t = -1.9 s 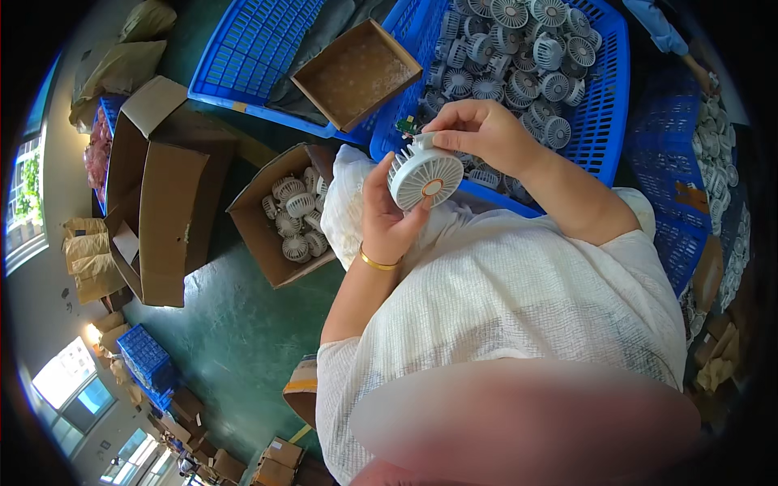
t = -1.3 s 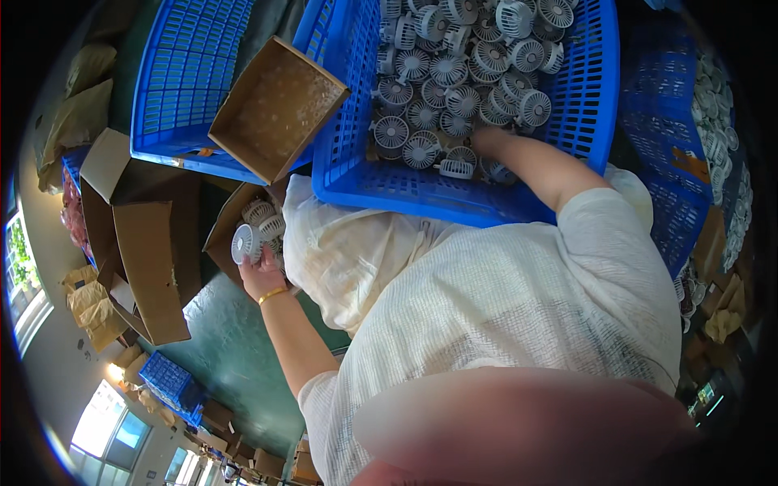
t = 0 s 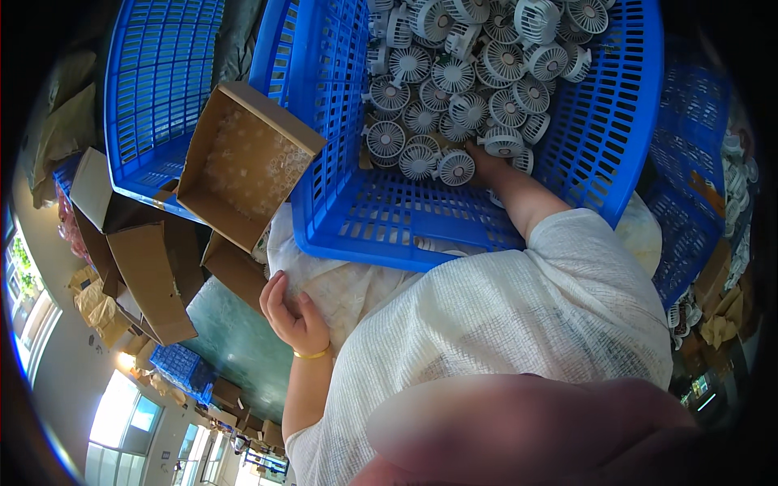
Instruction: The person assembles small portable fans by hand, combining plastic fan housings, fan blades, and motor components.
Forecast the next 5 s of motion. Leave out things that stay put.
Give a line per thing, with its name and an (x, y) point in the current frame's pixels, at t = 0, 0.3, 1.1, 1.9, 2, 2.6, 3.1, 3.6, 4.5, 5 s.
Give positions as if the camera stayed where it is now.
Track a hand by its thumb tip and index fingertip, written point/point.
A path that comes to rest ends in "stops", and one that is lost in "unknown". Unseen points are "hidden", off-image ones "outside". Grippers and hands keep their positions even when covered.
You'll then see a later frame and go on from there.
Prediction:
small shallow cardboard box of clear parts: (249, 164) (249, 164) (249, 164) (249, 164) (249, 164) (234, 177) (238, 174) (242, 165) (230, 181) (221, 183)
left hand: (300, 296)/(282, 279) (297, 304)/(278, 288) (297, 270)/(252, 256) (259, 240)/(247, 238) (269, 238)/(253, 234) (261, 240)/(245, 235) (264, 239)/(244, 233) (262, 233)/(241, 225) (251, 244)/(231, 236) (251, 246)/(225, 241)
right hand: (460, 161)/(462, 148) (436, 155)/(429, 156) (318, 172)/(318, 165) (466, 147)/(481, 139) (462, 151)/(482, 134) (411, 118)/(410, 122) (456, 156)/(471, 149) (459, 147)/(464, 148) (478, 137)/(497, 137) (473, 136)/(478, 128)

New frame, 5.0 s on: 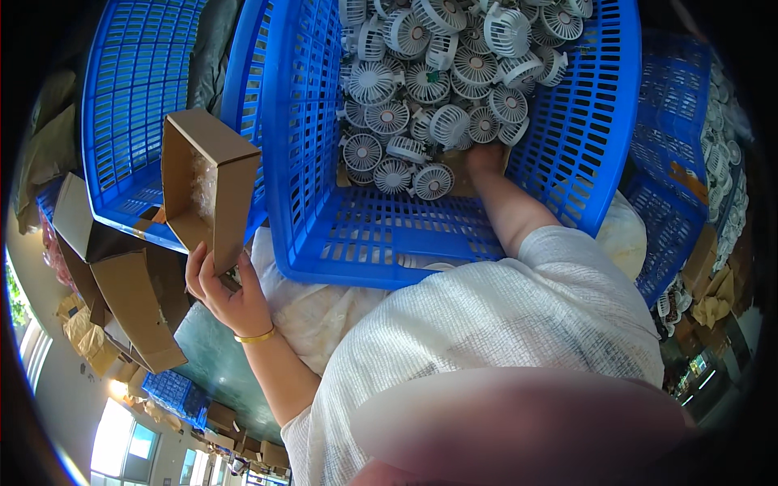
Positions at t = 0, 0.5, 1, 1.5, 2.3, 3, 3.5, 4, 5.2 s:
small shallow cardboard box of clear parts: (210, 188) (211, 186) (220, 186) (230, 188) (218, 201) (215, 227) stops
white mini fan head: hidden hidden hidden hidden hidden (412, 170) (301, 294) (316, 288) (322, 296)
left hand: (241, 256)/(214, 251) (243, 253)/(220, 247) (248, 243)/(239, 237) (261, 240)/(256, 235) (267, 243)/(254, 237) (310, 265)/(312, 215) (290, 325)/(250, 300) (310, 318)/(269, 294) (321, 317)/(283, 297)
right hand: (471, 144)/(476, 135) (465, 144)/(479, 144) (464, 155)/(468, 150) (336, 191)/(342, 185) (371, 49)/(357, 54) (410, 213)/(389, 148) (240, 212)/(216, 198) (232, 155)/(233, 149) (299, 304)/(287, 300)

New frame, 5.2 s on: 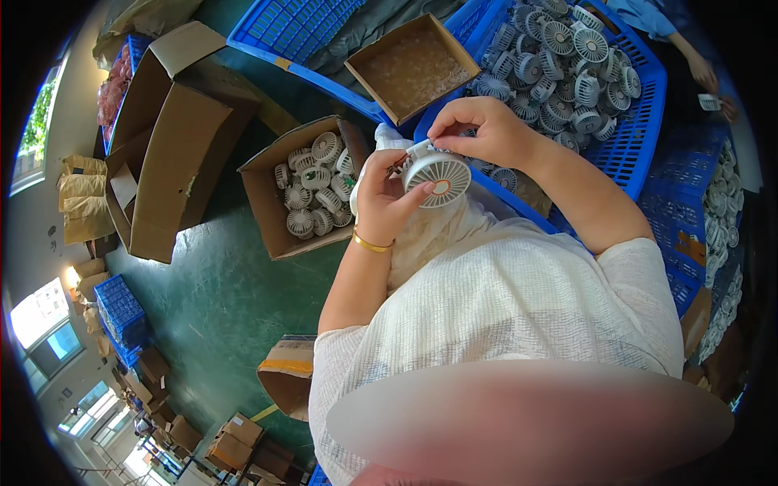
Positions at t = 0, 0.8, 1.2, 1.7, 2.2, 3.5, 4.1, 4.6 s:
white mini fan head: (435, 179) (436, 179) (365, 184) (325, 188) stops
white mini fan head: hidden hidden hidden hidden (484, 181) (435, 162) stops
left hand: (432, 189)/(409, 157) (432, 191)/(410, 160) (361, 200)/(325, 181) (336, 174)/(311, 156) (488, 200)/(465, 121) (444, 179)/(408, 141) stops
right hand: (444, 147)/(437, 139) (438, 152)/(431, 144) (463, 108)/(459, 105) (495, 161)/(500, 144) (480, 172)/(466, 143) (430, 128)/(420, 120) (436, 130)/(426, 124) (439, 129)/(430, 122)

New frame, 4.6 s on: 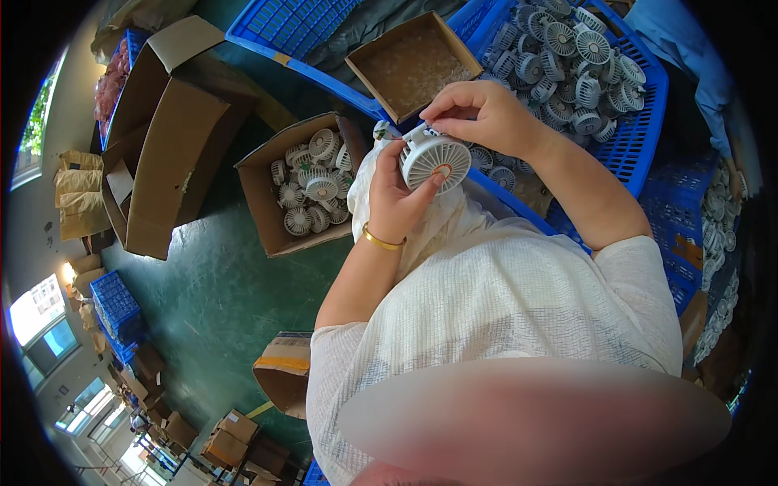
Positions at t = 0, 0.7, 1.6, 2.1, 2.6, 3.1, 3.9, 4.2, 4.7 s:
white mini fan head: (435, 163) (436, 166) (298, 167) (272, 170) stops
white mini fan head: hidden hidden hidden (506, 155) (423, 165) (433, 166) (439, 167) stops
left hand: (442, 181)/(410, 140) (442, 182)/(413, 142) (292, 185)/(276, 182) (459, 163)/(442, 126) (435, 178)/(383, 135) (442, 186)/(403, 140) (449, 184)/(408, 139) (450, 184)/(412, 140) (448, 187)/(417, 141)
right hand: (439, 129)/(430, 121) (439, 133)/(424, 127) (501, 181)/(500, 167) (510, 165)/(514, 146) (438, 94)/(428, 83) (425, 64)/(417, 63) (437, 134)/(427, 126) stops

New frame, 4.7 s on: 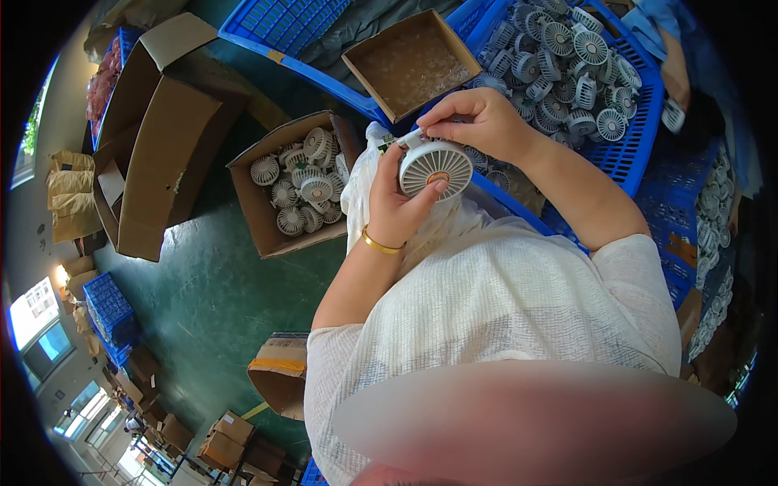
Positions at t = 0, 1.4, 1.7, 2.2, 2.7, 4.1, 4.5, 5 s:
white mini fan head: (435, 170) (286, 161) stops
white mini fan head: hidden (461, 169) (463, 153) (412, 179) (420, 171) (418, 172) (419, 175) (282, 182)
left hand: (444, 188)/(412, 140) (366, 167)/(336, 135) (438, 154)/(426, 122) (415, 179)/(391, 131) (426, 182)/(395, 142) (427, 182)/(393, 144) (428, 185)/(397, 147) (275, 187)/(271, 185)
right hand: (433, 135)/(423, 126) (467, 178)/(472, 159) (476, 167)/(475, 144) (449, 108)/(429, 97) (413, 67)/(407, 66) (429, 133)/(417, 126) (424, 137)/(413, 132) (481, 149)/(480, 141)

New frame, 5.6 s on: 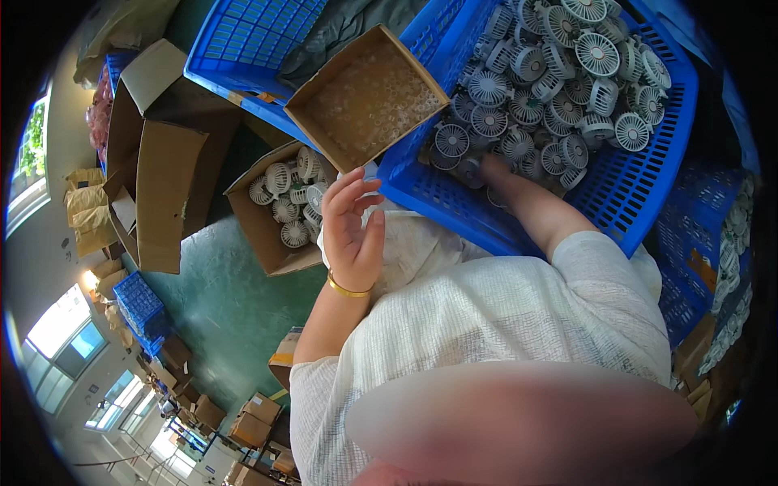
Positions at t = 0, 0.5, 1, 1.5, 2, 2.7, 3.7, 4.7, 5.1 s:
white mini fan head: (470, 171) (505, 150) (378, 223) (389, 214) (398, 224) hidden (398, 228) (407, 237) (266, 201)
left hand: (376, 212)/(361, 183) (423, 212)/(395, 168) (388, 236)/(354, 191) (402, 228)/(366, 182) (418, 237)/(384, 187) unknown
right hand: (472, 176)/(483, 160) (516, 165)/(514, 135) (387, 108)/(373, 92) (389, 94)/(380, 88) (389, 195)/(379, 186) (381, 88)/(378, 76) (390, 196)/(381, 186) (392, 230)/(380, 205) (540, 201)/(543, 192)

